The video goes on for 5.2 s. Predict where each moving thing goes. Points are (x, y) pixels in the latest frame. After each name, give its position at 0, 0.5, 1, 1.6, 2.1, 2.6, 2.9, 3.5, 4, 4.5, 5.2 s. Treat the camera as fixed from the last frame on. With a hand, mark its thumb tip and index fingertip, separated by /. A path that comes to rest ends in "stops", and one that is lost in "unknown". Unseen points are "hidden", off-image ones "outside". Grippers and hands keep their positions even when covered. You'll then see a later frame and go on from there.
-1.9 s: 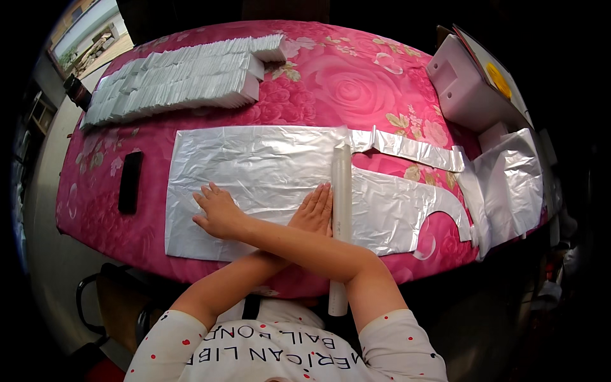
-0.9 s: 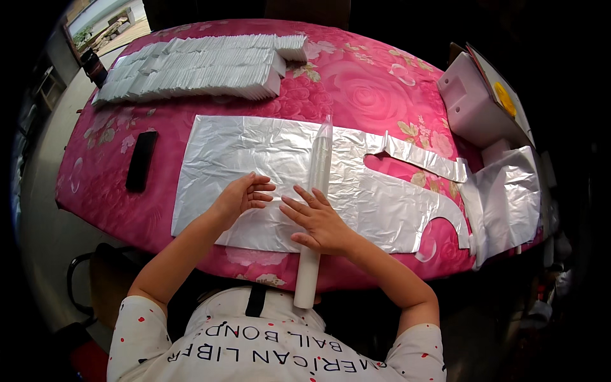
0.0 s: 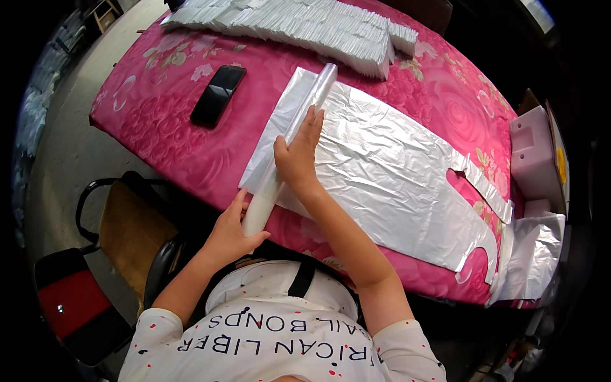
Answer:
white plastic pipe: (281, 162) (319, 174) (318, 202) (316, 215) (311, 211) (287, 237) (282, 239) (297, 261) (377, 211) (377, 210) (383, 231)
thin white plastic apron: (294, 132) (348, 136) (352, 170) (355, 180) (353, 175) (327, 204) (324, 205) (402, 198) (374, 184) (372, 182) (365, 197)
left hand: (267, 237)/(252, 194) (277, 265)/(287, 230) (273, 274)/(285, 247) (277, 277)/(288, 261) (294, 226)/(300, 228) (273, 255)/(279, 259) (271, 256)/(276, 259) (288, 278)/(288, 257) (359, 261)/(381, 236) (330, 278)/(350, 238) (325, 264)/(354, 249)
right hand: (279, 135)/(313, 108) (334, 121)/(343, 117) (361, 142)/(364, 132) (349, 167)/(350, 157) (325, 184)/(335, 176) (394, 162)/(389, 160) (377, 165)/(374, 170) (457, 164)/(453, 167) (409, 144)/(405, 146) (387, 196)/(394, 172) (391, 240)/(392, 216)

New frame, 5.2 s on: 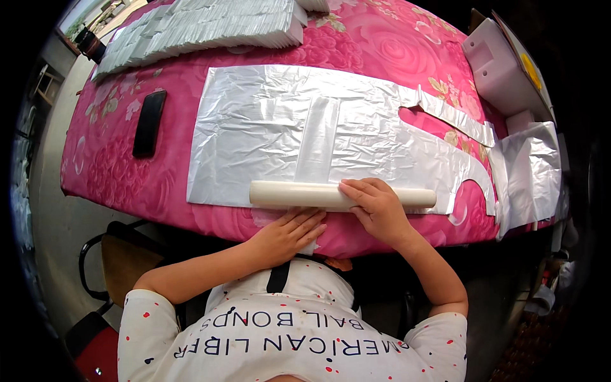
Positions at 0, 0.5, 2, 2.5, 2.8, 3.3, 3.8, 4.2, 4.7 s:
white plastic pipe: (344, 197) (339, 103) (334, 125) stops
thin white plastic apron: (314, 167) (314, 173) (318, 149) (317, 177) (309, 199) (308, 174) (319, 189) (323, 189) (275, 240)
left hand: (301, 248)/(323, 224) (303, 250)/(325, 234) (313, 198)/(314, 162) (300, 211)/(315, 193) (290, 227)/(307, 208) (297, 189)/(285, 157) (322, 198)/(319, 151) (331, 210)/(321, 155) (273, 253)/(291, 223)
right hand: (358, 203)/(348, 178) (342, 115)/(332, 93) (328, 180)/(332, 154) (333, 190)/(317, 180) (327, 217)/(316, 209) (323, 183)/(325, 189) (324, 184)/(328, 190) (337, 203)/(345, 196) (300, 248)/(291, 221)

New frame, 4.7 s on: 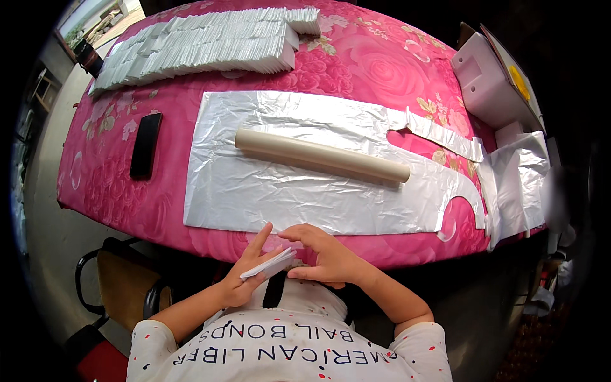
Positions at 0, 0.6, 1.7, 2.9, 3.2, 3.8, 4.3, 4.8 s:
white plastic pipe: (325, 154) (325, 154) (385, 185) (391, 189) (391, 195) stops
thin white plastic apron: (268, 265) (352, 75) (345, 79) stops
thin white plastic apron: (325, 179) (325, 179) (332, 168) (309, 167) (307, 167) (318, 165) (312, 166) (329, 161)
left hand: (267, 275)/(283, 246) (257, 248)/(251, 211) (382, 239)/(393, 205) (252, 177)/(254, 180) (234, 174)/(235, 165) (368, 204)/(371, 173) stops
right hand: (292, 270)/(283, 245) (361, 80)/(360, 76) (463, 199)/(466, 189) (372, 259)/(390, 250) (373, 264)/(385, 260) (382, 232)/(385, 242) (408, 113)/(399, 112) (490, 101)/(480, 85)

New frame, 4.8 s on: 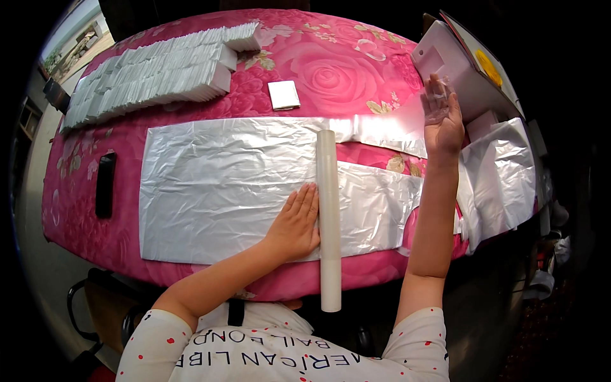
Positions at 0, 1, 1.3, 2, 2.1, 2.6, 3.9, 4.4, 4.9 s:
white plastic pipe: (329, 219) (329, 219) (329, 219) (329, 219) (330, 220) (223, 225) (172, 232) (188, 264) (190, 282)
thin white plastic apron: (263, 187) (253, 186) (250, 189) (242, 186) (241, 186) (207, 184) (202, 179) (210, 225) (212, 248)
left hand: (317, 228)/(316, 193) (310, 195)/(307, 163) (307, 192)/(304, 164) (297, 139)/(310, 150) (282, 145)/(297, 155) (158, 217)/(180, 215) (159, 300)/(195, 287) (171, 298)/(199, 303) (170, 310)/(201, 318)
right hand: (450, 95)/(438, 77) (355, 133)/(353, 110) (370, 125)/(375, 107) (348, 231)/(350, 195) (334, 243)/(332, 206) (227, 269)/(206, 241) (159, 178)/(175, 163) (208, 175)/(227, 160) (217, 192)/(223, 194)

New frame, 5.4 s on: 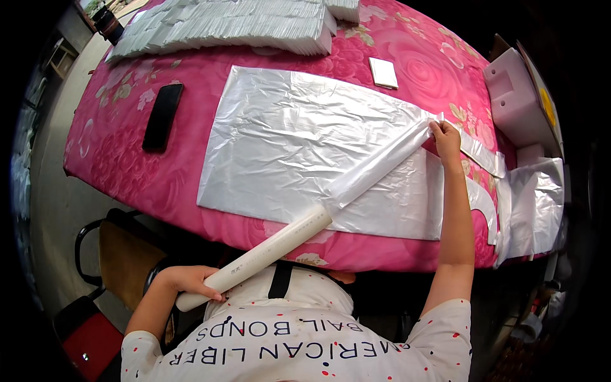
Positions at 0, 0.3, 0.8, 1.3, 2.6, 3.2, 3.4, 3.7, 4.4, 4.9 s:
white plastic pipe: (258, 259) (295, 250) (332, 189) (335, 192) (356, 119) stops
thin white plastic apron: (380, 164) (355, 175) (337, 163) (331, 165) (328, 188) (331, 183) (332, 164) (333, 165) (331, 186) (325, 180)
left hand: (221, 300)/(231, 290) (239, 265)/(245, 246) (309, 265)/(327, 223) (320, 277)/(331, 233) (300, 260)/(321, 247) (321, 223)/(318, 182) (324, 204)/(319, 164) (328, 221)/(328, 181) (310, 218)/(329, 203) (313, 195)/(305, 166)
right hand: (427, 121)/(426, 128) (408, 120)/(407, 126) (368, 114)/(369, 117) (343, 203)/(340, 175) (351, 191)/(332, 173) (341, 205)/(337, 197) (339, 185)/(340, 195) (336, 195)/(345, 184) (344, 205)/(331, 194) (339, 187)/(339, 191)

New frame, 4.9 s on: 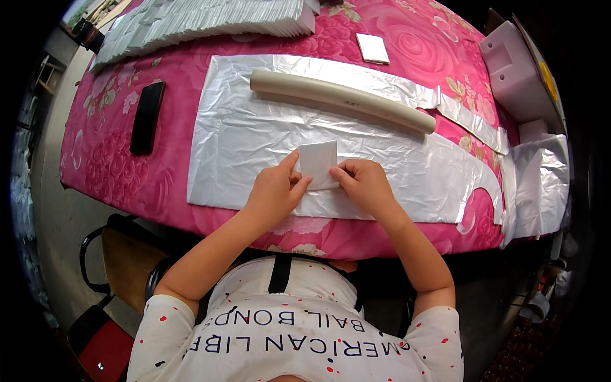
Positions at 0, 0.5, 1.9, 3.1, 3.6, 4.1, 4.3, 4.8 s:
white plastic pipe: (347, 97) (347, 97) (347, 97) (355, 162) (398, 172) (400, 173) (405, 173) (411, 172)
thin white plastic apron: (318, 165) (329, 174) (266, 216) (382, 48) stops
thin white plastic apron: (350, 143) (350, 143) (350, 143) (350, 143) (361, 142) (381, 145) (398, 146) (384, 141)
left hand: (306, 182)/(296, 152) (335, 189)/(325, 140) (246, 249)/(245, 234) (358, 221)/(368, 177) (402, 230)/(410, 195) (405, 227)/(416, 194) (413, 216)/(423, 182) (360, 176)/(358, 177)
right hand: (333, 172)/(335, 175) (331, 166)/(338, 177) (280, 203)/(284, 197) (390, 207)/(397, 179) (491, 198)/(494, 193) (480, 178)/(479, 179) (450, 167)/(449, 166) (370, 234)/(384, 215)

